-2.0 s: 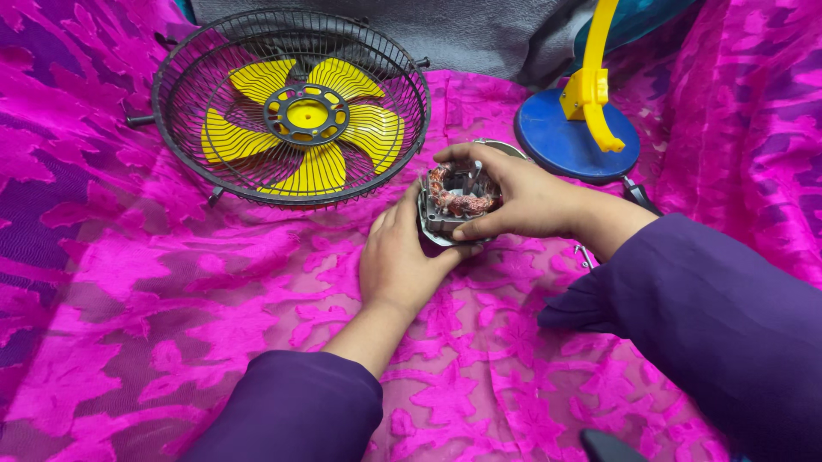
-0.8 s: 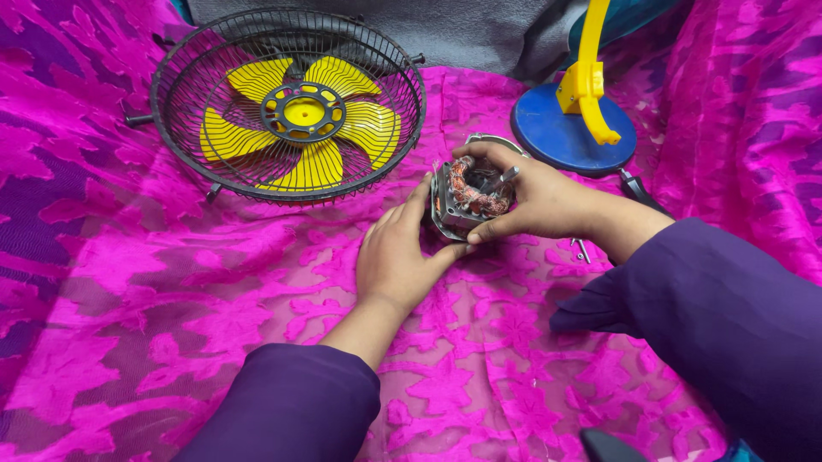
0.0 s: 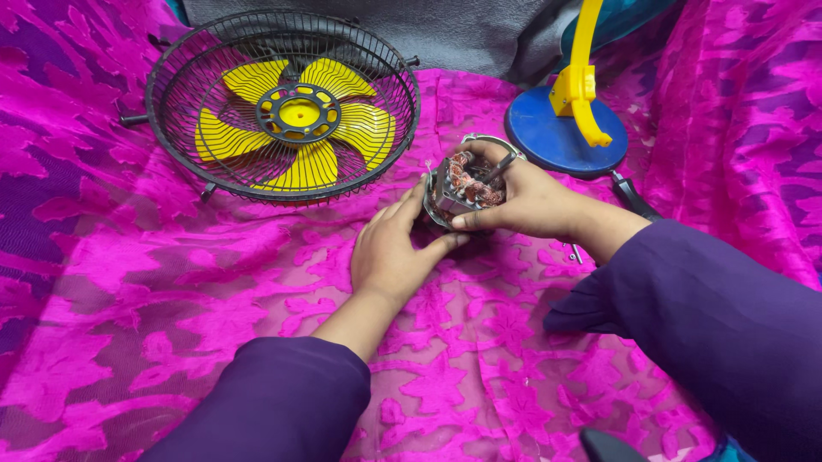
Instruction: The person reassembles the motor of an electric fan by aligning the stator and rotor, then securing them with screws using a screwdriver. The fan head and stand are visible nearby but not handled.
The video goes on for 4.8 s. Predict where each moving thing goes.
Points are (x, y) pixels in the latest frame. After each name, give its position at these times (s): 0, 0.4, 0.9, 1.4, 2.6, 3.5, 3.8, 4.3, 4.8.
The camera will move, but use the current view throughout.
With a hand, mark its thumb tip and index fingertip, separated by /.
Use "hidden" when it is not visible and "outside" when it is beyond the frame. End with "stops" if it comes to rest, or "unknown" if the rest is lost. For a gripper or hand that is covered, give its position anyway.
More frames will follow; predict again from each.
fan motor body with copper windings and shaft: (465, 190) (478, 156) (496, 144) (502, 141) (489, 179) (454, 206) stops
left hand: (463, 241)/(424, 179) (462, 119)/(437, 96) (459, 88)/(453, 91) (455, 65)/(475, 79) (476, 161)/(466, 156) (424, 180)/(431, 186) (429, 174)/(424, 179) (423, 167)/(421, 181) (435, 177)/(428, 175)
right hand: (461, 226)/(456, 150) (512, 129)/(482, 131) (534, 110)/(485, 113) (538, 105)/(505, 92) (468, 212)/(495, 126) (486, 176)/(499, 155) (488, 180)/(474, 188) (479, 180)/(458, 191) (482, 173)/(456, 195)

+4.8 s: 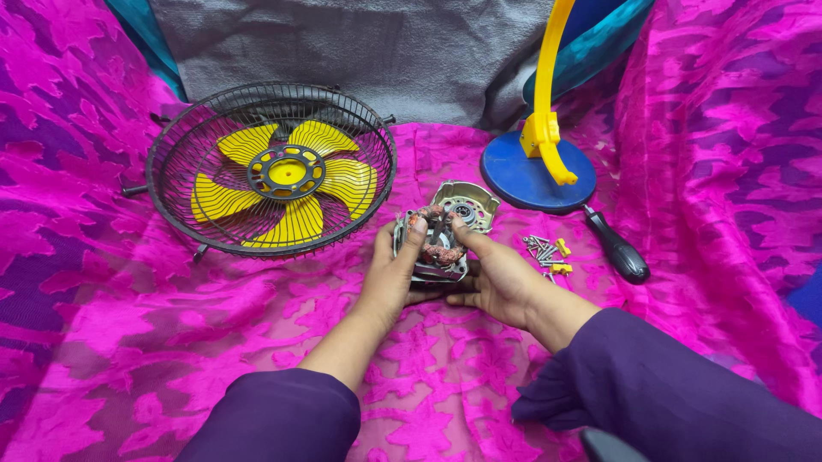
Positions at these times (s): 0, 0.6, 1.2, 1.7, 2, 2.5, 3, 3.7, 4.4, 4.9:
perforated metal motor end cover: (465, 208) (465, 208) (465, 208) (472, 203) (486, 204) (509, 196) (490, 189) (462, 217) (477, 195) (447, 207)
left hand: (414, 227)/(410, 223) (457, 302)/(391, 223) (452, 285)/(398, 212) (448, 279)/(390, 211) (445, 277)/(384, 213) (448, 286)/(397, 213) (447, 293)/(401, 215) (446, 298)/(411, 225) (444, 286)/(392, 218) (443, 288)/(393, 221)
right hand: (458, 221)/(437, 242) (455, 227)/(434, 238) (476, 204)/(473, 227) (482, 233)/(481, 224) (503, 204)/(505, 193) (553, 185)/(526, 178) (514, 172)/(492, 176) (475, 221)/(473, 168) (501, 179)/(497, 157) (465, 182)/(463, 170)

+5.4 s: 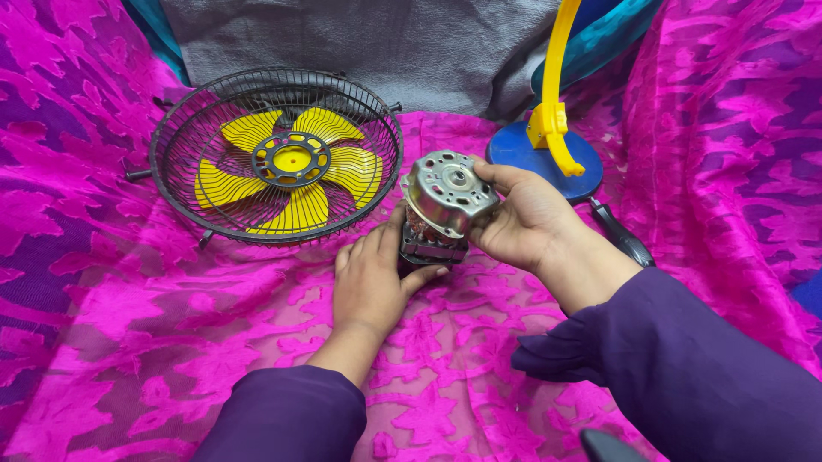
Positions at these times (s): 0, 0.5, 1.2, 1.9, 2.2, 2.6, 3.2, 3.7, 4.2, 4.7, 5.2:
fan motor body with copper windings and shaft: (432, 244) (433, 243) (432, 246) (432, 246) (431, 246) (432, 252) (423, 259) (426, 250) (422, 249) (421, 254) (426, 256)
perforated metal motor end cover: (450, 193) (449, 185) (448, 175) (453, 183) (449, 187) (446, 198) (447, 221) (454, 221) (445, 215) (438, 208) (438, 212)
right hand: (480, 165)/(467, 163) (432, 209)/(450, 153) (435, 233)/(460, 169) (438, 235)/(467, 153) (430, 232)/(465, 143) (428, 241)/(456, 156) (440, 262)/(442, 183) (457, 267)/(445, 181) (441, 261)/(447, 181) (420, 247)/(467, 184) (424, 239)/(447, 200)

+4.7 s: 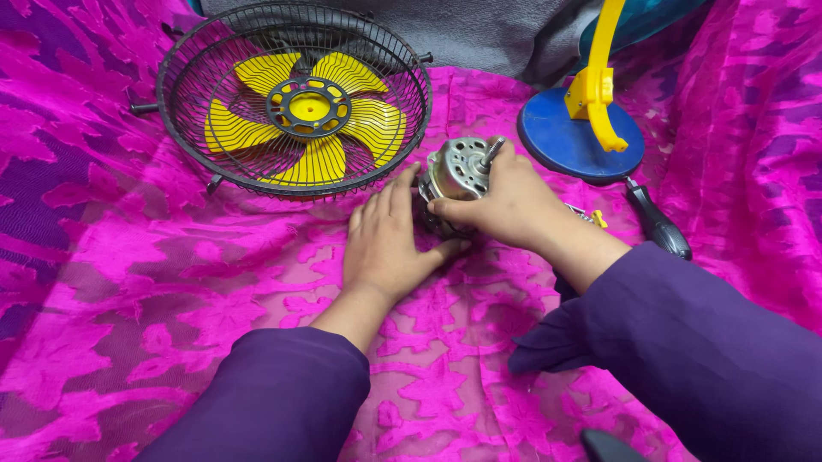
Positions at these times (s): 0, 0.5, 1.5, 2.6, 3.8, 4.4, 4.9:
left hand: (466, 247)/(405, 161) (464, 248)/(403, 161) (453, 231)/(404, 157) (435, 210)/(410, 170) (442, 218)/(413, 171) stops
right hand: (440, 213)/(496, 150) (447, 205)/(473, 165) (474, 224)/(459, 138) (459, 223)/(459, 141) (465, 238)/(470, 149) (470, 237)/(473, 149) (470, 238)/(478, 148)

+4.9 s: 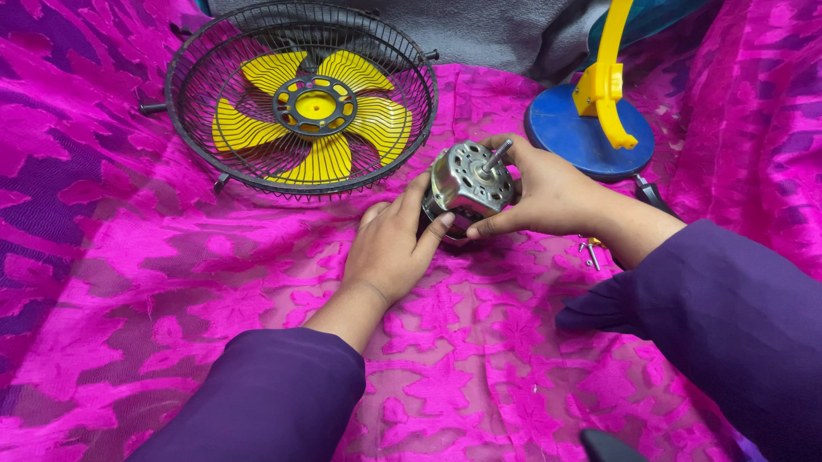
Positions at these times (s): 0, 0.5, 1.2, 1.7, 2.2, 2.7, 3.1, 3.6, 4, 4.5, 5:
fan motor body with copper windings and shaft: (453, 218) (452, 219) (449, 218) (446, 214) (445, 214) (448, 216) (447, 216) (448, 229) (445, 228) (458, 244) (460, 247)
perforated metal motor end cover: (473, 181) (472, 182) (475, 185) (474, 183) (474, 185) (475, 184) (475, 185) (455, 189) (442, 186) (457, 202) (454, 207)
left hand: (448, 216)/(422, 171) (451, 220)/(423, 167) (457, 227)/(431, 162) (455, 224)/(427, 167) (459, 223)/(430, 164) (459, 221)/(431, 163) (457, 224)/(430, 166) (464, 196)/(415, 169) (443, 187)/(418, 169) (461, 212)/(437, 169) (457, 214)/(435, 172)
right hand: (477, 237)/(485, 145) (473, 237)/(480, 141) (476, 239)/(479, 142) (456, 238)/(485, 154) (458, 241)/(481, 168) (476, 234)/(494, 146) (477, 237)/(491, 146) (459, 238)/(466, 156) (553, 191)/(547, 154) (589, 221)/(579, 198) (591, 216)/(583, 201)

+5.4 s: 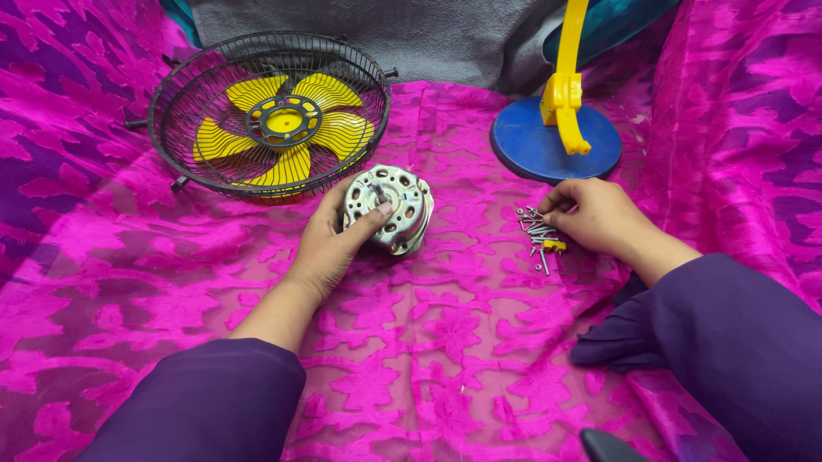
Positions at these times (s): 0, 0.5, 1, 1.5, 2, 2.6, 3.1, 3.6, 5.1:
left hand: (386, 209)/(372, 175) (384, 206)/(371, 176) (383, 199)/(371, 176) (383, 194)/(365, 176) (404, 228)/(368, 174) stops
right hand: (549, 219)/(547, 208) (554, 232)/(552, 209) (550, 235)/(554, 220) (558, 233)/(552, 219) (559, 247)/(557, 232) (555, 243)/(557, 231) (553, 242)/(558, 231) (551, 229)/(557, 218) (552, 238)/(538, 225)

